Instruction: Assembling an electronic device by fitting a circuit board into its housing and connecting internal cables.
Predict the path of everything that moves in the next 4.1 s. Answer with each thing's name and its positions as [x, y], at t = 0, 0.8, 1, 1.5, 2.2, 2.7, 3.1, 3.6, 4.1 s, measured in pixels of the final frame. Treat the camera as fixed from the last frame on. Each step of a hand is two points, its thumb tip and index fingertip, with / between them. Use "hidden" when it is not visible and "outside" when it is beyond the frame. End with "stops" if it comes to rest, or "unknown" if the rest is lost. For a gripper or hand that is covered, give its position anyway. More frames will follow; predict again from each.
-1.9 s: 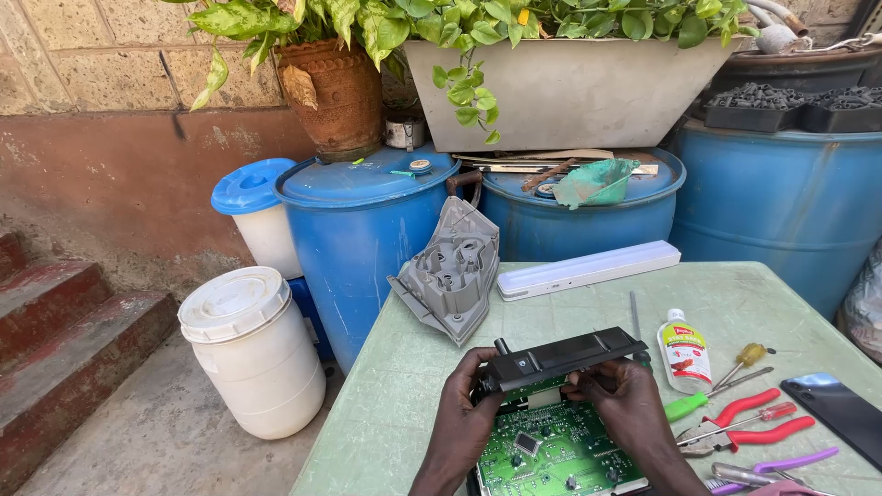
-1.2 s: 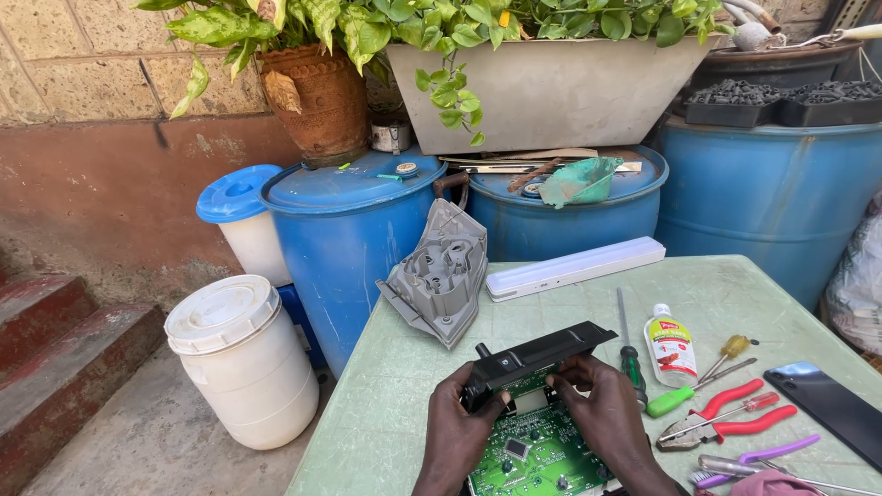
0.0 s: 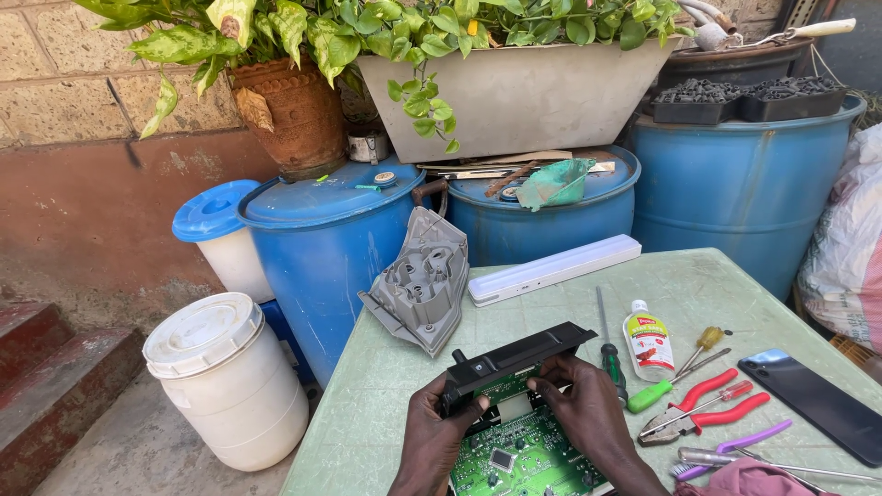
black plastic housing with small circuit board: [517, 365] [512, 367] [510, 368] [499, 369] [513, 380] [511, 370] [492, 364] stops
control panel frame with large green circuit board: [524, 459] [524, 459] [524, 459] [522, 457] [524, 454] [525, 449] [515, 449] [492, 453] [502, 453]
left hand: [493, 398]/[485, 372] [489, 401]/[482, 369] [486, 406]/[476, 369] [475, 405]/[471, 376] [473, 416]/[483, 366] [479, 397]/[485, 376] [469, 394]/[441, 371] [464, 392]/[443, 376] [468, 389]/[465, 371]
right hand: [527, 381]/[535, 377] [542, 379]/[545, 370] [549, 381]/[558, 374] [548, 407]/[551, 379] [577, 405]/[549, 391] [580, 405]/[554, 395] [554, 413]/[550, 378] [522, 393]/[501, 353] [510, 379]/[509, 359]

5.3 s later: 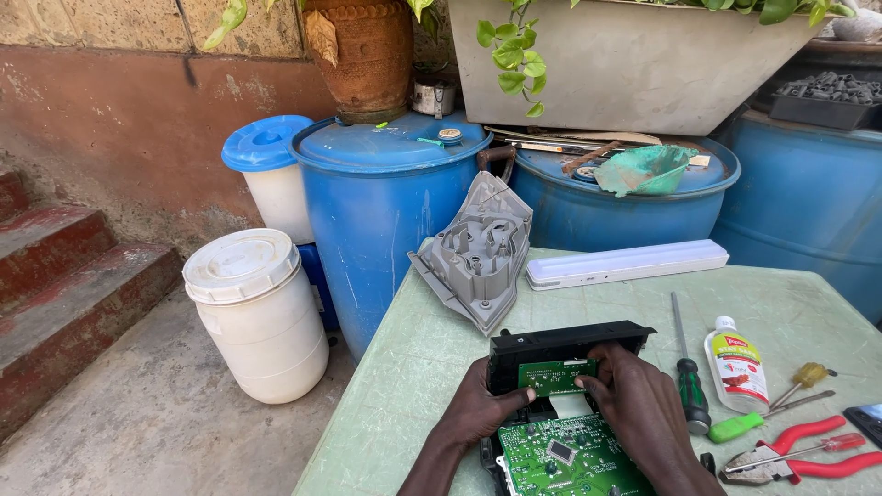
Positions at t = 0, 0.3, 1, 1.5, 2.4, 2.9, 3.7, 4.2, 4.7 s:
black plastic housing with small circuit board: [562, 360] [562, 360] [566, 354] [591, 374] [586, 382] [590, 384] [625, 417] [638, 470] [606, 467]
control panel frame with large green circuit board: [573, 459] [573, 459] [573, 459] [573, 459] [573, 459] [610, 477] outside outside outside
left hand: [538, 393]/[529, 363] [540, 391]/[537, 365] [538, 387]/[510, 358] [561, 406]/[556, 372] [563, 414]/[547, 375] [563, 415]/[556, 384] [565, 429]/[569, 401] [566, 440]/[578, 401] outside/[575, 405]
right hand: [578, 383]/[592, 360] [578, 384]/[597, 361] [586, 377]/[657, 351] [614, 405]/[608, 362] [606, 414]/[602, 382] [609, 416]/[614, 393] [637, 441]/[642, 412] [672, 456]/[648, 416] [660, 438]/[621, 409]

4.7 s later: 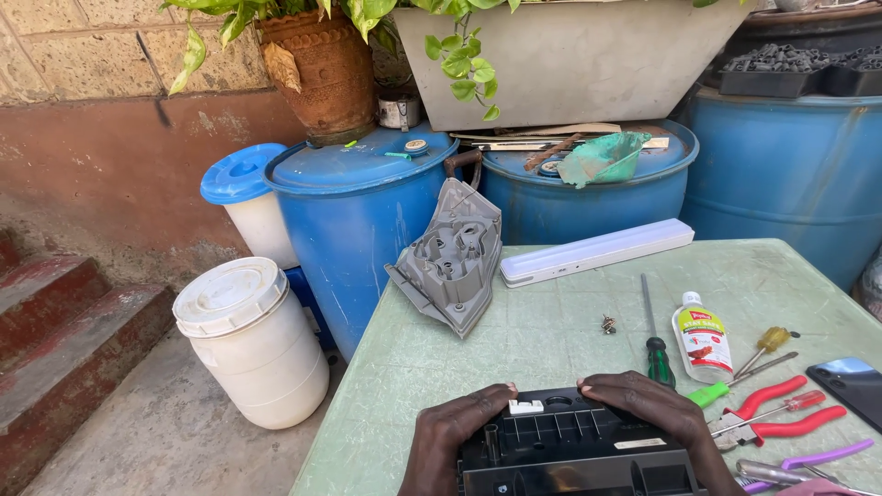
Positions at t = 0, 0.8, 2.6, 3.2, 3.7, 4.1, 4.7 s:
black plastic housing with small circuit board: [568, 444] [561, 443] [489, 391] [529, 464] [535, 488] [546, 493] outside
control panel frame with large green circuit board: outside [593, 490] [589, 469] [662, 455] [640, 438] [643, 431] [626, 438]
left hand: [529, 479]/[517, 386] outside/[491, 391] [492, 449]/[471, 456] outside outside [560, 463]/[518, 386] [528, 484]/[489, 407]
right hand: [630, 412]/[592, 389] [623, 445]/[578, 386] outside/[642, 484] [674, 437]/[675, 410] [656, 415]/[639, 369] [656, 415]/[648, 384] [644, 430]/[619, 377]

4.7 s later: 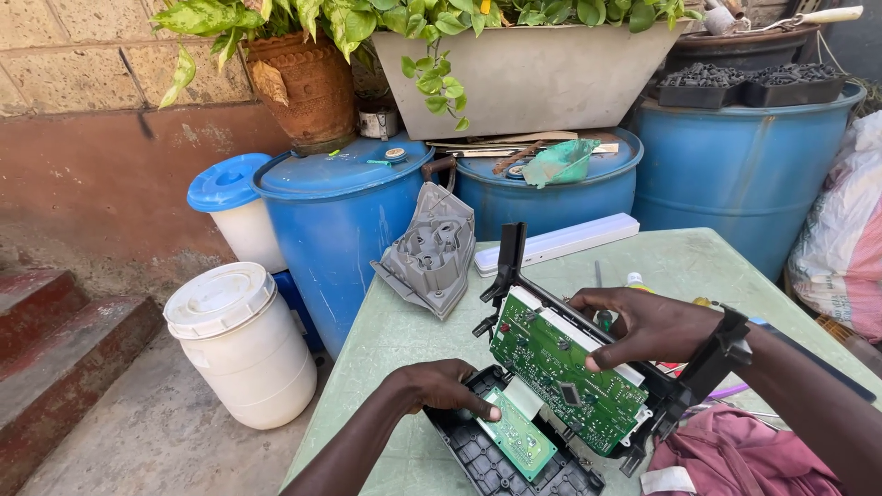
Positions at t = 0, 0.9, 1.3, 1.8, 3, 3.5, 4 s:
black plastic housing with small circuit board: [514, 444] [520, 434] [523, 420] stops
control panel frame with large green circuit board: [569, 369] [543, 351] [527, 340] [533, 346] [530, 338] [547, 346] [551, 340]
left hand: [499, 414]/[469, 369] [496, 411]/[501, 387] [491, 403]/[484, 371] [490, 399]/[447, 355] [487, 398]/[446, 357] [495, 397]/[491, 376] [497, 398]/[487, 383]
right hand: [583, 364]/[568, 331] [566, 333]/[526, 298] [546, 331]/[508, 300] [565, 317]/[528, 298] [591, 350]/[594, 286] [605, 359]/[613, 315] [612, 356]/[623, 306]

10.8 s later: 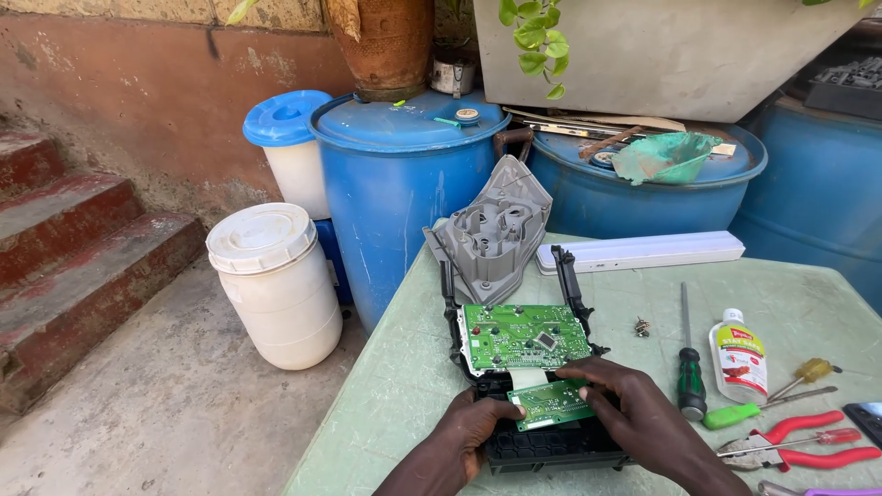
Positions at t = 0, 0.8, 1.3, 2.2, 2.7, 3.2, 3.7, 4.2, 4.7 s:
black plastic housing with small circuit board: [551, 428] [560, 419] [564, 433] [545, 437] [568, 451] [554, 442] [557, 454] [556, 446] [575, 456]
control panel frame with large green circuit board: [524, 339] [528, 338] [565, 337] [602, 375] [598, 377] [597, 376] [616, 377] [587, 360] [597, 365]
left hand: [525, 413]/[507, 390] [523, 407]/[506, 392] [521, 410]/[489, 387] [533, 410]/[493, 355] [546, 463]/[524, 391] [546, 467]/[607, 435] [543, 494]/[610, 440] [531, 490]/[601, 434] [552, 493]/[620, 452]
right hand: [581, 391]/[551, 368] [579, 296]/[579, 283] [670, 320]/[676, 281] [681, 412]/[701, 424] [685, 396]/[704, 410] [688, 420]/[696, 417] [691, 368]/[703, 375] [657, 346]/[651, 342] [665, 340]/[651, 338]

